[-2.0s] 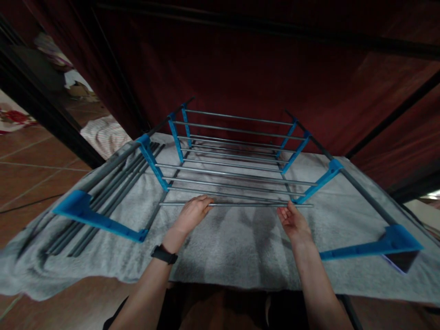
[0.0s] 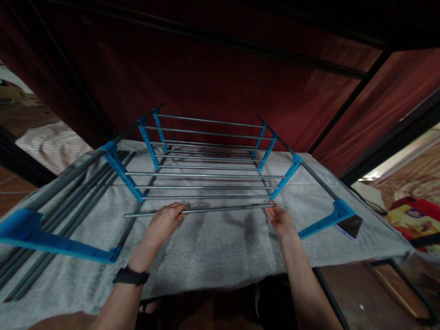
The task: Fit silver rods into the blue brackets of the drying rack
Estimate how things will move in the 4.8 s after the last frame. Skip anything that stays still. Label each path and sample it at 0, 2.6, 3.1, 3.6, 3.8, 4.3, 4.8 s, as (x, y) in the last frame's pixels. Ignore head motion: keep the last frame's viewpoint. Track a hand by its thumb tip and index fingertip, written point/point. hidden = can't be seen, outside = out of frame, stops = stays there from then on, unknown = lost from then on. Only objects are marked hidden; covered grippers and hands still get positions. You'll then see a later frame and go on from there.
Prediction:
silver metal rod: (205, 210) (215, 207) (211, 208) (216, 205) (215, 205) (210, 206) (209, 206)
left hand: (183, 214)/(188, 211) (145, 200)/(145, 203) (155, 199)/(154, 203) (168, 200)/(165, 204) (173, 200)/(172, 203) (193, 202)/(190, 205) (196, 202)/(193, 205)
right hand: (272, 204)/(276, 204) (282, 211)/(284, 209) unknown

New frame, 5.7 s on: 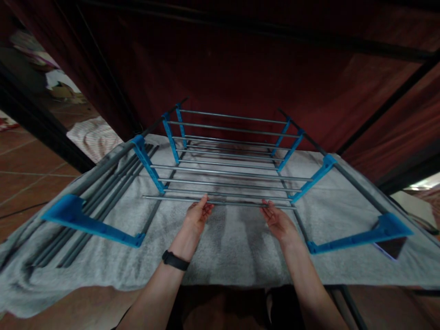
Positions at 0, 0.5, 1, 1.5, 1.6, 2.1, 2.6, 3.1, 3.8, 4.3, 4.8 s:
silver metal rod: (220, 203) (221, 203) (228, 203) (220, 211) (220, 212) (228, 218) (226, 218) (229, 220) (227, 215) (212, 211) (212, 209)
left hand: (207, 196)/(207, 200) (217, 204)/(215, 201) (229, 208)/(231, 209) (227, 216)/(235, 211) (227, 217)/(235, 210) (234, 223)/(242, 213) (237, 225)/(245, 216) (240, 226)/(250, 217) (235, 224)/(248, 215) (227, 217)/(237, 210) (229, 212)/(234, 208)
right hand: (269, 204)/(271, 204) (265, 204)/(268, 205) (263, 205)/(266, 206) (262, 207)/(266, 206) (262, 207)/(266, 206) (277, 210)/(277, 206) (279, 214)/(279, 206) (292, 215)/(288, 205) (303, 218)/(298, 207) (292, 208)/(293, 204) (294, 208)/(290, 202)

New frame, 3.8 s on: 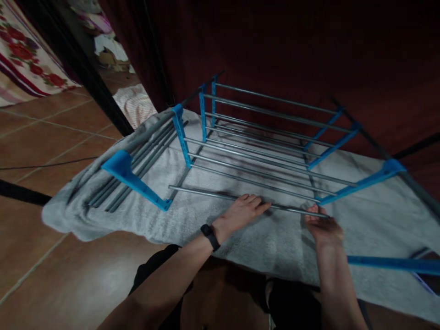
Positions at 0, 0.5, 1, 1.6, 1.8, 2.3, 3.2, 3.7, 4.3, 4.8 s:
silver metal rod: (246, 201) (233, 193) (233, 192) (232, 193) (231, 192) (233, 193) (243, 193) (254, 193) (263, 195) (287, 205)
left hand: (255, 211)/(269, 206) (248, 202)/(259, 198) (251, 198)/(256, 195) (252, 199)/(254, 196) (253, 199)/(254, 197) (251, 199)/(255, 195) (249, 198)/(251, 196) (242, 193)/(242, 192) (244, 194)/(244, 193) (236, 194)/(239, 196)
right hand: (328, 222)/(325, 209) (318, 209)/(321, 205) (322, 210)/(319, 203) (317, 204)/(319, 204) (314, 203)/(319, 203) (314, 203)/(320, 204) (312, 202)/(315, 203) (324, 207)/(327, 206) (307, 203)/(310, 202) (323, 214)/(326, 210)

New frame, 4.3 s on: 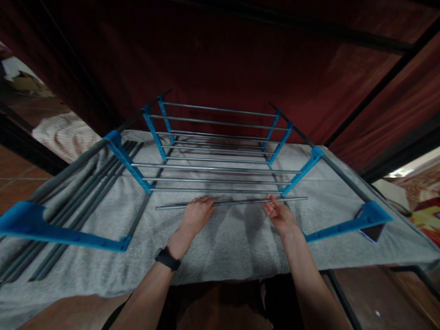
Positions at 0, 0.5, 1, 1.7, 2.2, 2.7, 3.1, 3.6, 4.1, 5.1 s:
silver metal rod: (232, 203) (256, 205) (256, 205) (261, 205) (254, 203) (246, 202) (235, 202) (225, 200) (222, 201) (205, 200)
left hand: (213, 207)/(215, 205) (206, 209)/(210, 210) (189, 207)/(195, 208) (195, 207)/(197, 201) (185, 196)/(180, 196) (182, 194)/(181, 196) (195, 198)/(193, 199) (191, 195)/(188, 198) (193, 197)/(192, 197) (199, 198)/(196, 197)
right hand: (271, 198)/(274, 197) (287, 204)/(288, 200) (291, 208)/(292, 201) (293, 209)/(293, 202) (288, 206)/(287, 200) (279, 203)/(279, 200) (269, 203)/(268, 201) (272, 204)/(272, 201) (275, 202)/(276, 200) (270, 204)/(272, 200)

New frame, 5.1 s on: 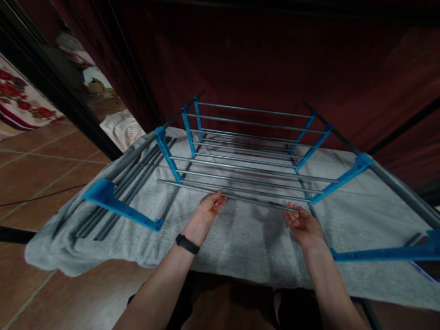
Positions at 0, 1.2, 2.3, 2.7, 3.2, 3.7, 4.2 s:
silver metal rod: (228, 196) (222, 195) (253, 206) (243, 203) (244, 204) (257, 204) (249, 203)
left hand: (223, 193)/(220, 192) (232, 194)/(228, 197) (197, 193)/(197, 190) (184, 190)/(183, 191) (179, 190)/(174, 191) (195, 191)/(194, 192) (219, 197)/(215, 196)
right hand: (295, 210)/(298, 207) (287, 203)/(292, 207) (318, 214)/(322, 214) (314, 216)/(317, 214) (314, 214)/(316, 211) (298, 206)/(299, 206) (282, 205)/(284, 205)

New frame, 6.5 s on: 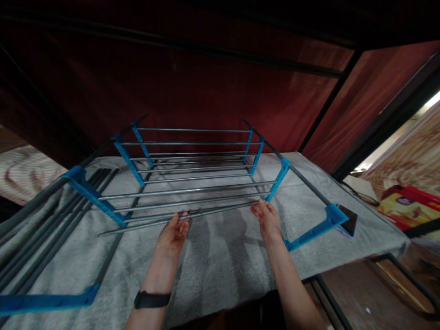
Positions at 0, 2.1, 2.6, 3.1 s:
silver metal rod: (191, 215) (223, 215) stops
left hand: (178, 217)/(178, 215) (145, 219)/(143, 222) (153, 217)/(151, 221) (162, 216)/(158, 217)

